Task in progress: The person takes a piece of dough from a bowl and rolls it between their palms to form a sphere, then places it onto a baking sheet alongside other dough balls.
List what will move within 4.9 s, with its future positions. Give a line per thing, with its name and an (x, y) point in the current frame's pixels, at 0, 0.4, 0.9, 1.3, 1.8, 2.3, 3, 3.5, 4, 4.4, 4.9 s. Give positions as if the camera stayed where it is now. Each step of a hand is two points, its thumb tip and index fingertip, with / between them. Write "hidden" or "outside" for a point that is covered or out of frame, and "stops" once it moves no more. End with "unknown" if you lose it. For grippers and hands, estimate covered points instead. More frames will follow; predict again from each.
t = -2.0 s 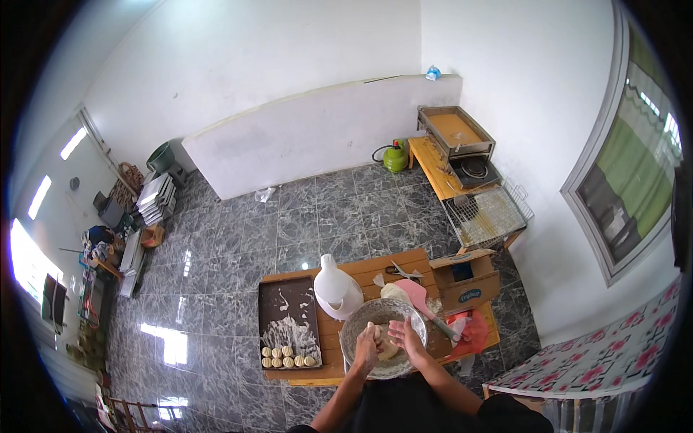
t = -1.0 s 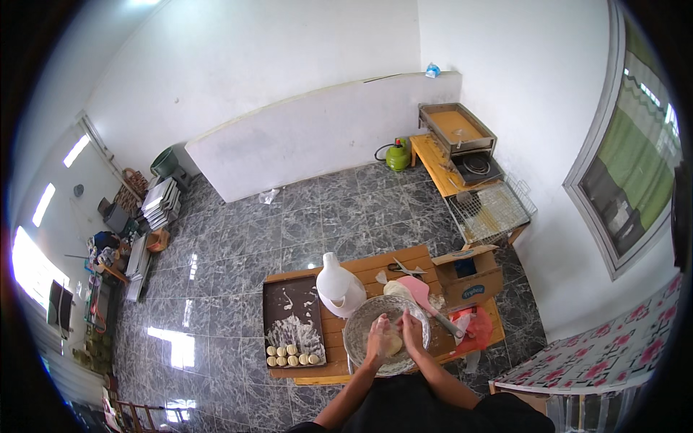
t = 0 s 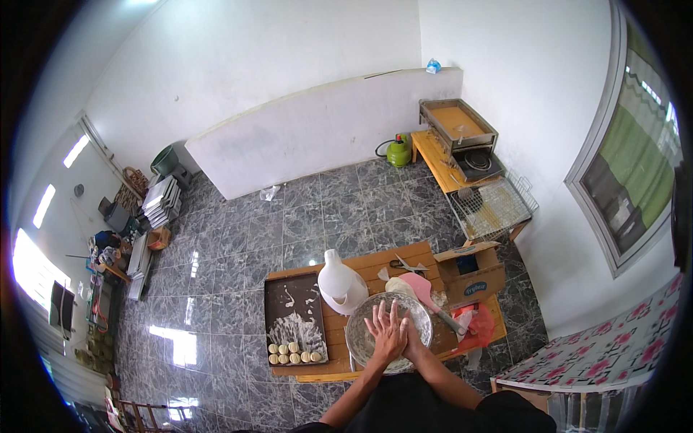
small dough ball: hidden (395, 329) hidden hidden hidden hidden (400, 332) hidden hidden hidden (389, 315)
left hand: (405, 321)/(391, 303) (379, 316)/(393, 313) (371, 309)/(389, 322) (402, 317)/(408, 309) (378, 319)/(395, 316) (366, 314)/(383, 324) (363, 319)/(377, 299) (417, 326)/(412, 297) (397, 299)/(380, 285) (373, 306)/(376, 282) (363, 302)/(353, 265)
right hand: (404, 315)/(380, 314) (412, 309)/(403, 329) (406, 310)/(419, 291) (409, 309)/(386, 312) (406, 311)/(397, 319) (386, 329)/(401, 303) (412, 305)/(385, 302) (407, 306)/(380, 303) (426, 298)/(403, 287) (414, 293)/(403, 279) (416, 293)/(407, 265)

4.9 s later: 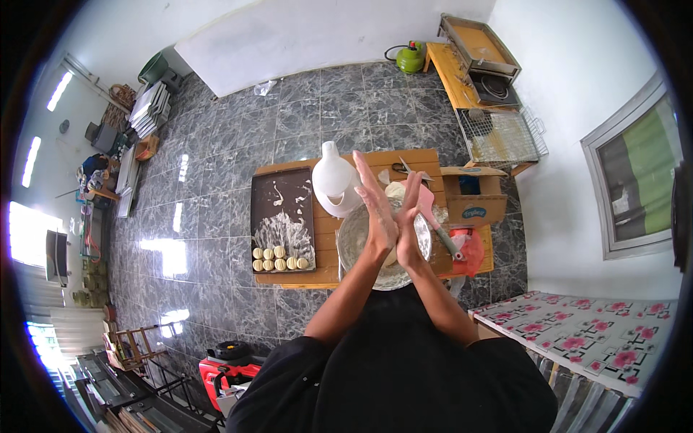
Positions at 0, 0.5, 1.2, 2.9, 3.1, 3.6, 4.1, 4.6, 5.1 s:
small dough ball: (395, 225) hidden hidden hidden hidden (397, 243) hidden hidden hidden
left hand: (368, 206)/(357, 160) (381, 196)/(365, 159) (415, 212)/(378, 158) (375, 227)/(379, 169) (386, 212)/(370, 155) (389, 225)/(369, 167) (380, 241)/(364, 178) (370, 253)/(368, 182) (366, 247)/(368, 181)
right hand: (430, 204)/(420, 170) (435, 217)/(432, 162) (454, 218)/(442, 163) (441, 211)/(438, 168) (438, 228)/(433, 177) (426, 225)/(421, 179) (436, 224)/(425, 177) (442, 248)/(437, 192) (440, 233)/(430, 174)

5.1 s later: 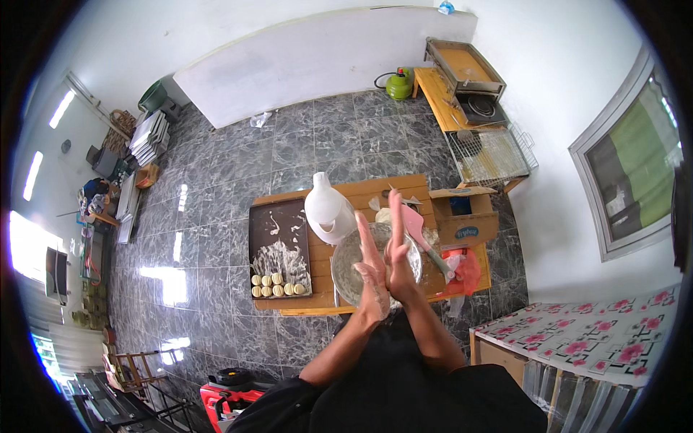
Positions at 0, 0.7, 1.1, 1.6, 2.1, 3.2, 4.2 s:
small dough ball: hidden (376, 272) (386, 267) (396, 261) (376, 252) (370, 242) hidden
left hand: (350, 265)/(352, 207) (347, 272)/(342, 201) (373, 244)/(349, 192) (370, 262)/(387, 202) (342, 218)/(372, 185) (348, 220)/(368, 245) (402, 233)/(392, 204)
right hand: (418, 250)/(410, 197) (420, 240)/(401, 192) (417, 229)/(395, 190) (417, 210)/(385, 193) (398, 223)/(385, 205) (420, 216)/(392, 205) (402, 220)/(364, 214)

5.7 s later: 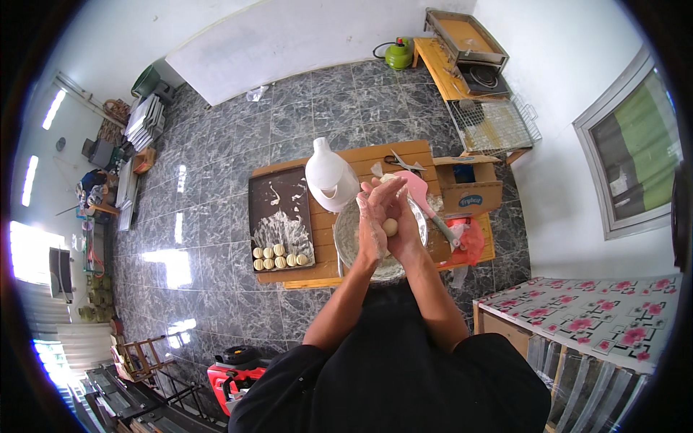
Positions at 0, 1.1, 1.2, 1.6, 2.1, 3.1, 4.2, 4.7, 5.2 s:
small dough ball: (390, 226) hidden hidden hidden hidden (369, 236) (376, 236) (384, 240) hidden
left hand: (353, 198)/(388, 180) (392, 199)/(396, 183) (402, 219)/(408, 204) (401, 233)/(404, 227) (396, 233)/(399, 226) (358, 217)/(365, 230) (366, 220)/(382, 225) (376, 219)/(399, 213) (402, 242)/(408, 232)
right hand: (407, 188)/(374, 180) (411, 196)/(380, 186) (422, 194)/(394, 183) (396, 216)/(365, 209) (389, 224)/(368, 223) (416, 215)/(385, 217) (384, 227)/(372, 229) (391, 213)/(367, 210) (389, 217)/(364, 211)

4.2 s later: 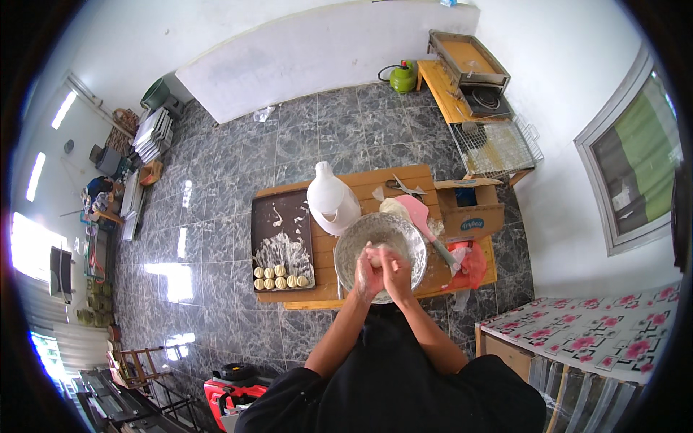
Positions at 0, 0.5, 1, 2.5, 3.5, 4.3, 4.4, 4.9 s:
left hand: (366, 244)/(382, 249) (374, 243)/(398, 237) (401, 266)/(407, 256) (395, 268)/(398, 260) (386, 257)/(387, 242) (329, 269)/(329, 267) (336, 277)/(334, 274) (338, 278)/(332, 279)
right hand: (383, 251)/(372, 252) (391, 237)/(368, 234) (389, 241)/(365, 235) (387, 247)/(366, 246) (390, 242)/(372, 239) (386, 243)/(370, 241) (384, 245)/(369, 241) (388, 245)/(374, 247)

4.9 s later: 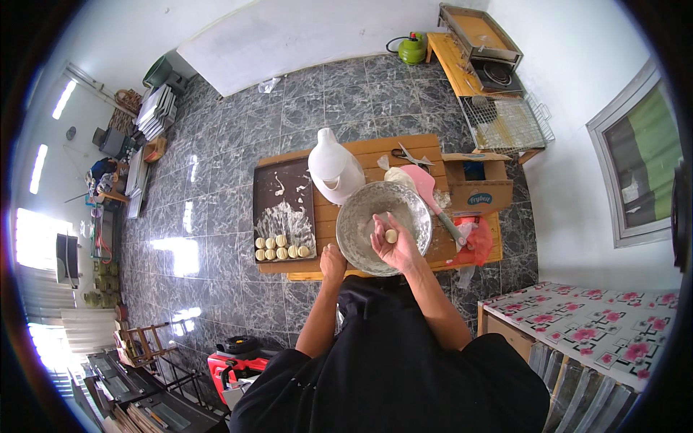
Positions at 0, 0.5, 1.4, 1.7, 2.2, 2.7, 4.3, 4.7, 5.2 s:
metal fork: (340, 253) (330, 238) (372, 237) (374, 239) (372, 243) stops
left hand: (341, 249)/(335, 250) (326, 252)/(324, 250) (361, 252)/(361, 243) (362, 253)/(363, 243) (362, 254)/(364, 245) (364, 255)/(365, 247) stops

